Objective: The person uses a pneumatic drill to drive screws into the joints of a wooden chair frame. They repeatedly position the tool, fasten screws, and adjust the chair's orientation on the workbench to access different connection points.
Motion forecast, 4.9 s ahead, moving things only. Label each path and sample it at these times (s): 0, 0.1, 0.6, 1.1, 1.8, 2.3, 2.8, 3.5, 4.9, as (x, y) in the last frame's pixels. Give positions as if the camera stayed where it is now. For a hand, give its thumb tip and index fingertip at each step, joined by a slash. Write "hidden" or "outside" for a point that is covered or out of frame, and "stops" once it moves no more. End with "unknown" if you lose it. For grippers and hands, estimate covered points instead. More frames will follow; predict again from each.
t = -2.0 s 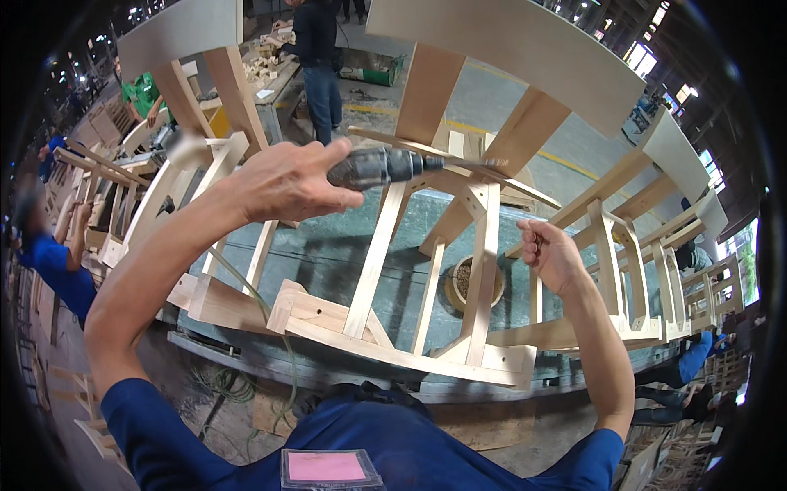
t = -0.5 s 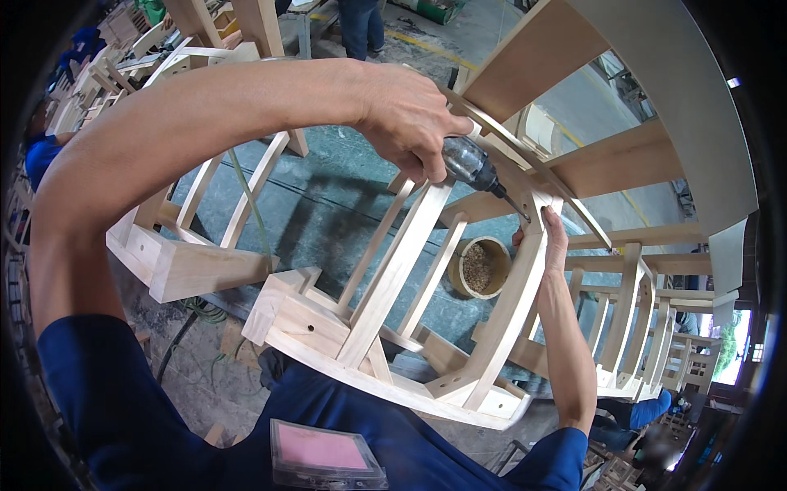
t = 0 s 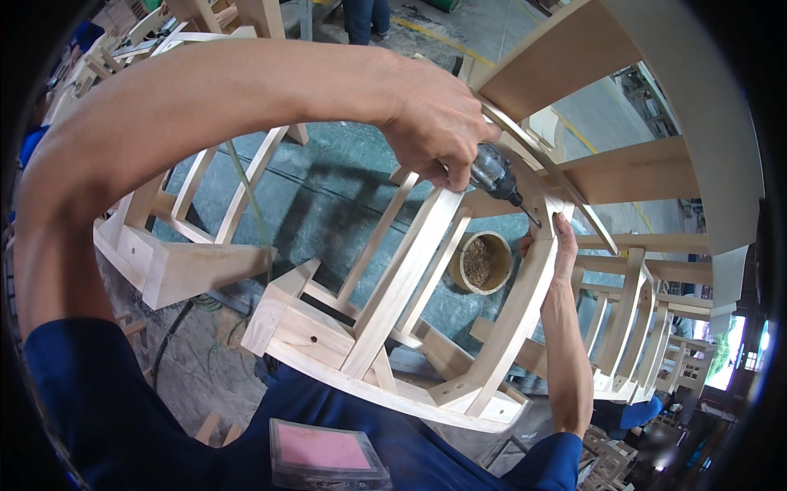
pneumatic drill with air hose: (488, 169) (488, 170) (488, 175) (466, 177) (530, 400) (512, 412) (537, 428) (674, 472) (578, 273)
left hand: (440, 174)/(439, 178) (440, 175)/(439, 179) (440, 179)/(438, 179) (415, 181)/(422, 185) (489, 451)/(476, 412) (458, 448)/(480, 439) (492, 463)/(507, 454) unknown
right hand: (562, 214)/(547, 217) (563, 214)/(550, 216) (561, 215)/(546, 217) (552, 227)/(538, 228) (577, 288)/(568, 281) (641, 326)/(632, 320) (651, 317)/(642, 312) (576, 432)/(610, 411) (566, 316)/(545, 322)

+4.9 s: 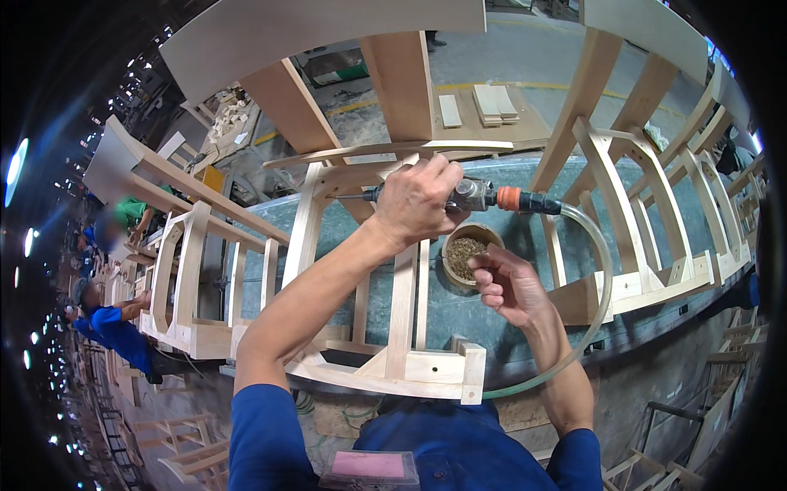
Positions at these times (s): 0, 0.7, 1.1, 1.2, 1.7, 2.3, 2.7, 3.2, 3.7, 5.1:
pneumatic drill with air hose: (457, 195) (456, 189) (454, 190) (451, 191) (429, 208) (185, 322) (219, 365) (217, 375) (226, 388) (203, 383)
left hand: (459, 205)/(456, 176) (451, 198)/(449, 177) (441, 199)/(443, 175) (439, 196)/(441, 173) (439, 208)/(440, 179) (136, 311)/(149, 284) (155, 378)/(152, 349) (171, 376)/(169, 353) (176, 395)/(174, 359) (173, 398)/(167, 344)
right hand: (495, 244)/(473, 264) (434, 233)/(401, 248) (429, 235)/(408, 235) (429, 234)/(405, 240) (415, 248)/(401, 257) (464, 274)/(464, 262) (469, 268)/(468, 271) (472, 246)/(470, 244) (473, 237)/(470, 241) (429, 301)/(416, 312)

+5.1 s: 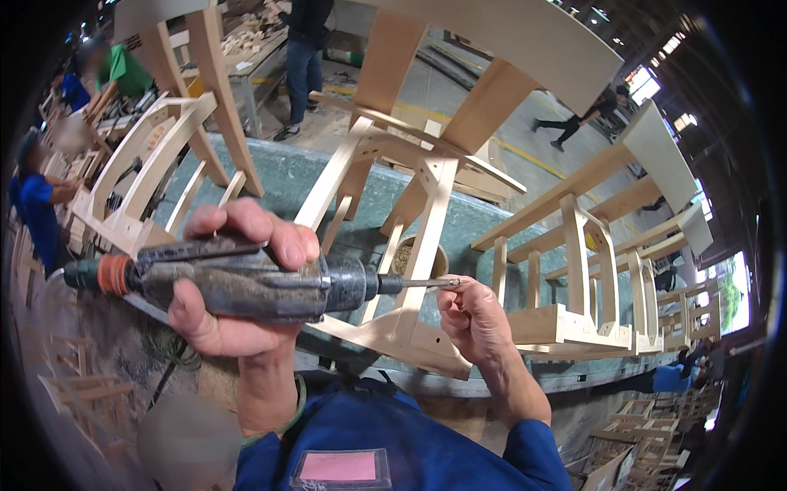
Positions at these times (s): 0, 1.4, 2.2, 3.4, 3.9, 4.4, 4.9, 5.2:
pneumatic drill with air hose: (246, 284) (277, 211) (278, 228) (288, 213) (248, 214) (190, 255) (214, 229) (238, 207)
small metal screw: (457, 284) (346, 232) (371, 265) hidden hidden hidden hidden hidden
left hand: (164, 297)/(209, 199) (248, 171)/(286, 177) (259, 190)/(277, 191) (271, 168)/(284, 178) (228, 154)/(235, 158) (156, 177)/(176, 173) (196, 155)/(197, 149) (220, 144)/(220, 137)
right hand: (469, 277)/(447, 285) (431, 335)/(402, 337) (426, 343)/(397, 336) (439, 350)/(385, 339) (416, 339)/(390, 330) (444, 307)/(436, 308) (456, 299)/(450, 300) (509, 296)/(500, 292)

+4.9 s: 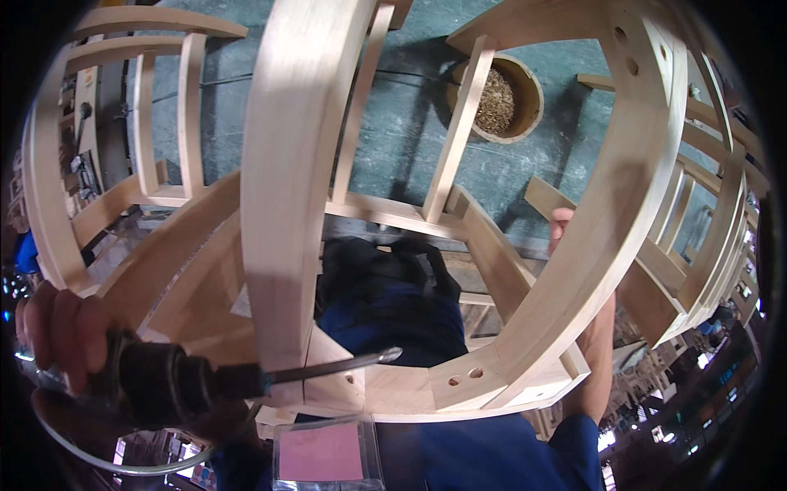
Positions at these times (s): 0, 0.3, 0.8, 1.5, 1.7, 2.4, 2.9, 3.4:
pneumatic drill with air hose: (141, 381) (156, 472) outside hidden hidden (671, 345) (606, 349) (604, 344)
small metal screw: hidden hidden (553, 420) outside outside hidden hidden hidden
right hand: (576, 224)/(564, 214) (646, 283)/(638, 266) (591, 401)/(570, 404) (455, 444)/(407, 439) (367, 404)/(337, 357) (339, 412)/(299, 331) (328, 393)/(316, 347) (330, 389)/(318, 347)

